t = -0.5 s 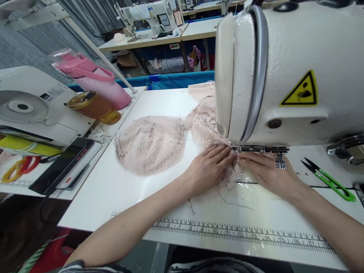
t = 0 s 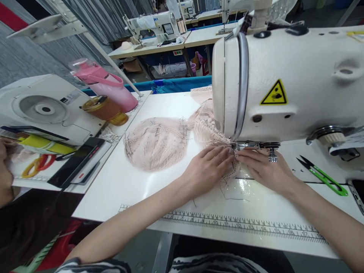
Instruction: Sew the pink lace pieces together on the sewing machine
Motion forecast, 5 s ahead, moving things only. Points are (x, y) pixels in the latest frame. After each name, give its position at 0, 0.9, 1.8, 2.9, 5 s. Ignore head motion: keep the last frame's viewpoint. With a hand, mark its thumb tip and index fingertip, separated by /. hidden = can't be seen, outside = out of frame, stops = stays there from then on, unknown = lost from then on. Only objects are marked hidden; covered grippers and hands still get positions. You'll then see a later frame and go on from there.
pink lace piece: (221, 150) (218, 149) (219, 148) (215, 146) (213, 146)
left hand: (227, 169)/(234, 157) (220, 167)/(222, 172) (218, 171)/(233, 156) (222, 169)/(230, 152) (222, 171)/(231, 157)
right hand: (249, 160)/(237, 158) (241, 173)/(235, 171) (239, 173)/(230, 173) (241, 165)/(231, 168) (239, 166)/(229, 167)

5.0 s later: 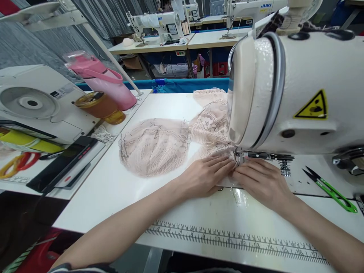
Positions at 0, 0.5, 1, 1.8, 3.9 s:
left hand: (226, 180)/(236, 166) (224, 181)/(234, 166) (231, 184)/(236, 166) (233, 183)/(240, 164) (232, 186)/(226, 186)
right hand: (245, 176)/(234, 177) (243, 175)/(233, 177) (249, 172)/(239, 173) (254, 167)/(243, 165) unknown

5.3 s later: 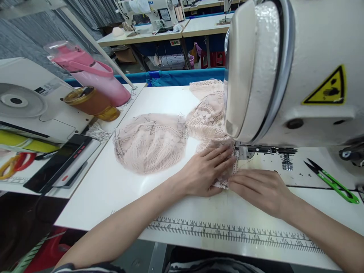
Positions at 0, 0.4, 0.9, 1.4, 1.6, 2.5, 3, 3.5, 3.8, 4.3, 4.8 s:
pink lace piece: (217, 150) (217, 149) (217, 149) (218, 149) (217, 148) (216, 147) (215, 146) stops
left hand: (225, 187)/(236, 159) (225, 184)/(236, 158) (226, 182)/(236, 156) (228, 181)/(239, 157) (228, 179)/(239, 156) (230, 172)/(230, 168) (229, 167)/(229, 163) (229, 168)/(236, 157) (230, 170)/(237, 159) (231, 168)/(237, 155) (228, 168)/(236, 157)
right hand: (235, 185)/(231, 187) (234, 186)/(228, 187) (240, 180)/(233, 185) (250, 176)/(238, 180) (254, 172)/(241, 176) (245, 175)/(234, 175) (244, 169)/(236, 170) unknown

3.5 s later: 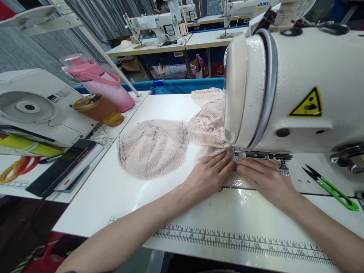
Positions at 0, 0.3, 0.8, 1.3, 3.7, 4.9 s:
pink lace piece: (214, 149) (215, 149) (216, 148) (215, 148) (214, 138) (214, 138)
pink lace piece: (152, 149) (152, 149) (152, 149) (152, 149) (155, 147) (97, 133)
left hand: (229, 174)/(235, 163) (230, 175)/(237, 165) (231, 173)/(237, 160) (228, 174)/(236, 162) (173, 158)/(171, 151) outside/(13, 102)

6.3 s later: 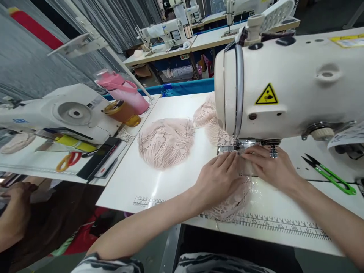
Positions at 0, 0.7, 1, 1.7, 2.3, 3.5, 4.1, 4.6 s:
pink lace piece: (229, 190) (225, 178) (225, 178) (225, 178) (223, 169) (219, 159) stops
left hand: (244, 181)/(239, 157) (241, 173)/(237, 152) (241, 172)/(239, 152) (242, 172)/(239, 151) (220, 206)/(223, 201) (234, 176)/(234, 173) (234, 175)/(234, 171) (236, 174)/(239, 169)
right hand: (255, 158)/(243, 156) (254, 161)/(242, 152) (253, 160)/(239, 153) (253, 158)/(243, 149) (248, 178)/(249, 180) (245, 175)/(236, 173) (244, 173)/(236, 174) (249, 167)/(238, 164)

